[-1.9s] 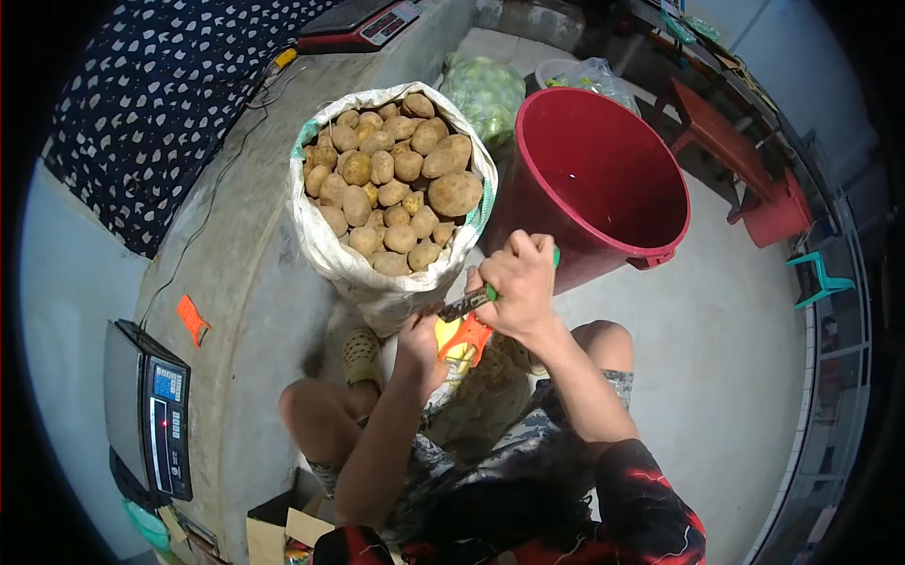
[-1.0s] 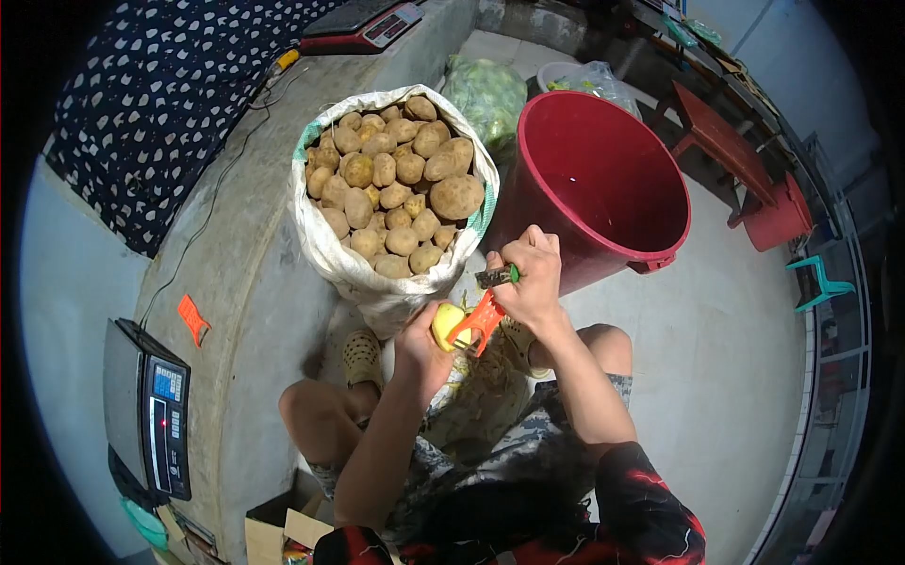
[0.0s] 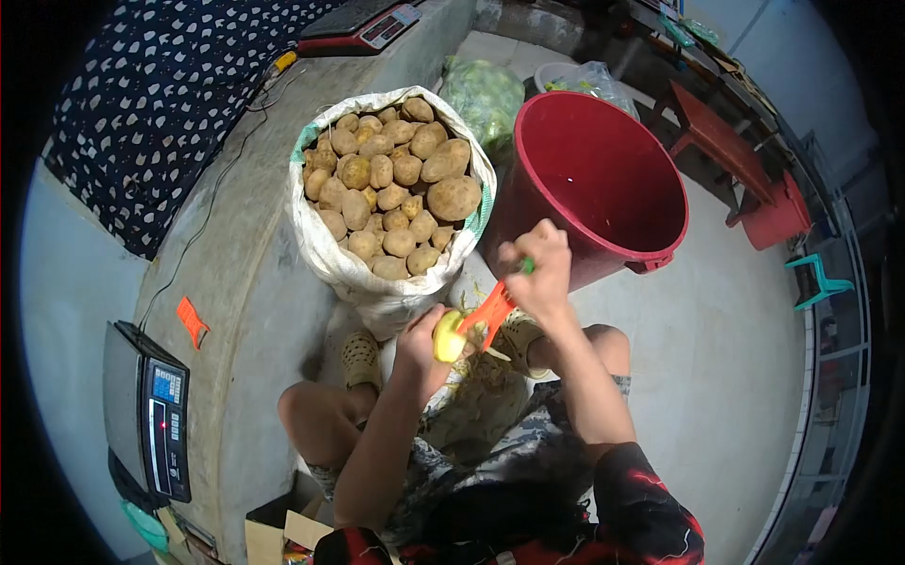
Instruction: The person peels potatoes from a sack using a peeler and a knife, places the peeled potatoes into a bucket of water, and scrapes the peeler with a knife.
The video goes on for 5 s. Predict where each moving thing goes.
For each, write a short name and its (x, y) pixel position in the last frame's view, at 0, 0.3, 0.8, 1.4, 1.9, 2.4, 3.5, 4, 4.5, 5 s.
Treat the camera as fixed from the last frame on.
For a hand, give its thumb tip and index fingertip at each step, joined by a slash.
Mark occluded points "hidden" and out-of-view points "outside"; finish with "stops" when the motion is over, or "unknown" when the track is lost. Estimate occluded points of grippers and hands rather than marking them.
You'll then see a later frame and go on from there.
peeled yellow potato: (448, 336) (453, 338) (459, 347) (449, 344) (442, 332) (467, 351) (449, 346) (448, 338) (463, 351) (450, 335)
orange plastic peeler: (492, 309) (511, 283) (499, 291) (501, 289) (485, 305) (494, 311) (500, 305) (487, 325) (499, 300) (517, 294)
green-handled knife: (525, 266) (550, 245) (524, 245) (533, 246) (514, 255) (513, 256) (533, 252) (524, 273) (528, 248) (541, 244)
left hand: (439, 308)/(455, 315) (442, 305)/(454, 311) (448, 321)/(450, 329) (441, 314)/(446, 325) (423, 306)/(436, 309) (449, 327)/(460, 337) (441, 326)/(446, 330) (435, 319)/(444, 324) (445, 327)/(457, 339) (439, 313)/(455, 317)
right hand: (504, 262)/(515, 261) (526, 236)/(536, 241) (503, 253)/(507, 248) (514, 243)/(524, 246) (491, 257)/(499, 260) (492, 261)/(503, 260) (508, 253)/(517, 254) (496, 274)/(503, 268) (505, 260)/(517, 251) (521, 247)/(529, 253)

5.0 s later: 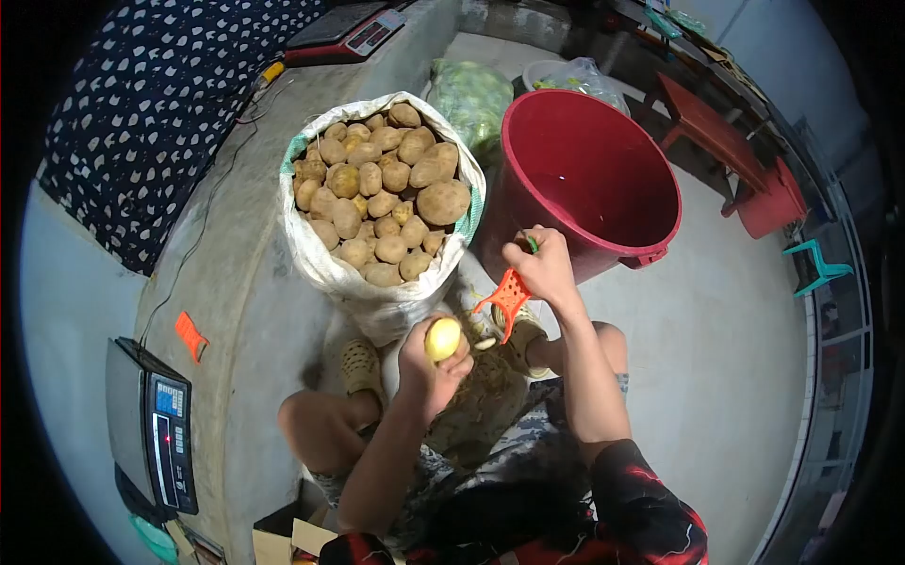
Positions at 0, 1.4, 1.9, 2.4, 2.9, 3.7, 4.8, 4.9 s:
orange plastic peeler: (509, 295) (611, 269) (507, 296) (368, 265) (372, 281) (361, 284) stops
green-handled knife: (530, 244) (643, 238) (526, 252) (451, 303) (429, 303) (429, 297) (421, 321) (429, 299)
left hand: (431, 318)/(446, 321) (589, 220)/(584, 218) (508, 313)/(492, 271) (365, 271)/(393, 267) (364, 282)/(383, 272) (358, 285)/(373, 277) stops
right hand: (510, 249)/(520, 254) (622, 225)/(624, 248) (515, 257)/(533, 258) (450, 307)/(452, 312) (430, 303)/(437, 312) (431, 298)/(441, 306) (420, 317)/(427, 320) (432, 302)/(440, 308)

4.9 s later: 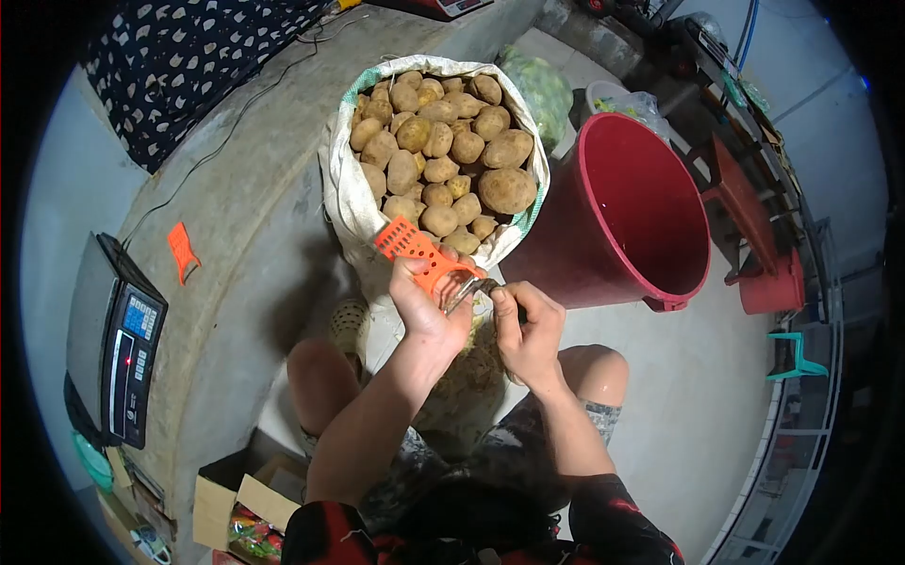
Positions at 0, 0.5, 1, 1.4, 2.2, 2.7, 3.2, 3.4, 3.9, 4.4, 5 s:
orange plastic peeler: (420, 257) (420, 257) (420, 259) (416, 258) (415, 256) (414, 258) (410, 241) (408, 246) (416, 237) (413, 241) (411, 244)
green-handled knife: (491, 290) (491, 290) (487, 296) (483, 296) (490, 287) (477, 302) (491, 290) stops
left hand: (416, 255)/(435, 250) (420, 256)/(438, 249) (418, 256)/(437, 253) (417, 260)/(434, 253) (414, 256)/(431, 248) (412, 254)/(434, 252) (423, 236)/(427, 236) (412, 239)/(429, 216) (417, 252)/(451, 213) (418, 262)/(448, 223) (416, 266)/(446, 229)

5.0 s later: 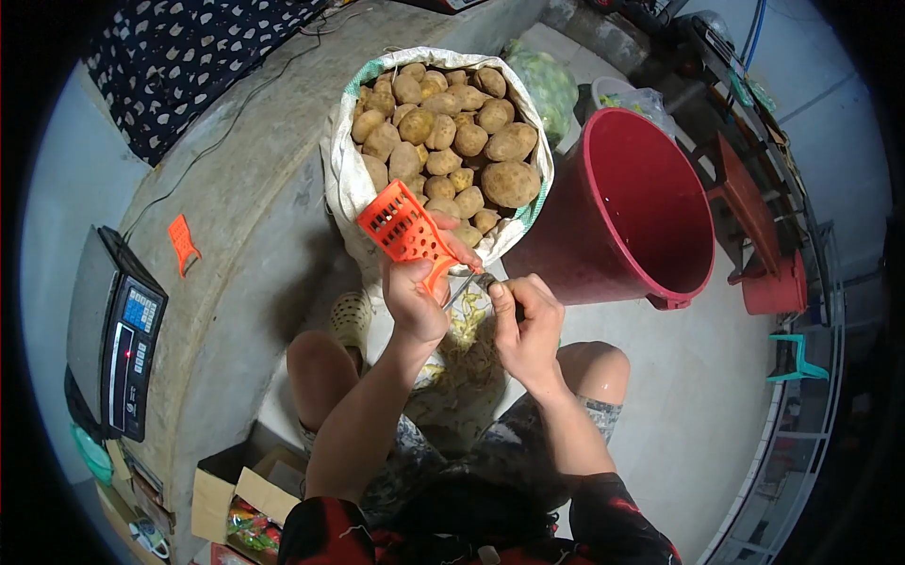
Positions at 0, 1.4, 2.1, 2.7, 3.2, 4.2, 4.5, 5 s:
green-handled knife: (489, 284) (487, 286) (471, 306) (484, 290) (485, 294) (499, 283) (493, 284) (490, 285)
left hand: (416, 259)/(447, 222) (417, 259)/(444, 227) (414, 255)/(442, 223) (412, 253)/(440, 227) (417, 252)/(443, 228) (421, 225)/(412, 201) (396, 227)/(420, 193) (409, 244)/(444, 205)
right hand: (494, 285)/(499, 297) (492, 292)/(496, 298) (474, 307)/(481, 313) (488, 292)/(493, 302) (488, 294)/(492, 302) (501, 286)/(506, 296) stops

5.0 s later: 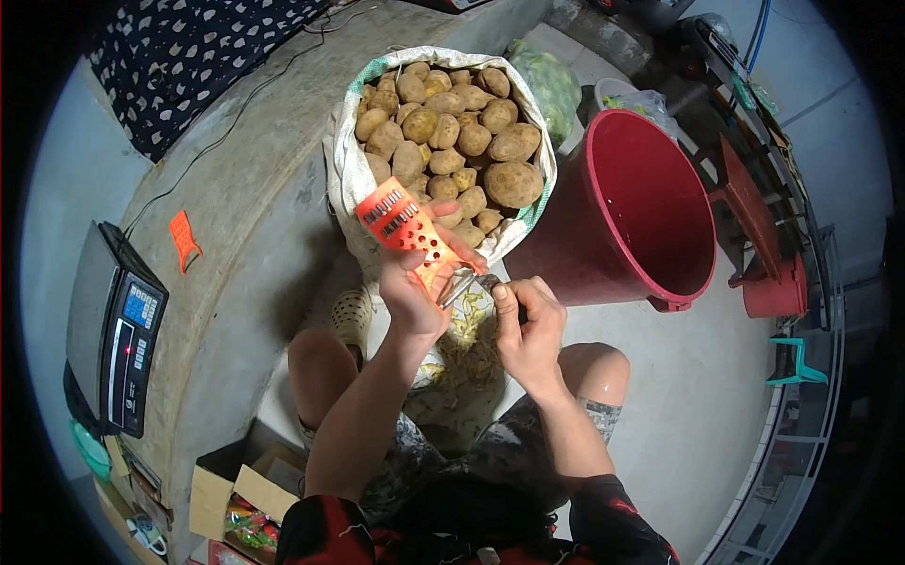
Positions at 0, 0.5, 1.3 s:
right hand: (497, 287)/(503, 300) (484, 301)/(492, 310) (487, 299)/(494, 304)

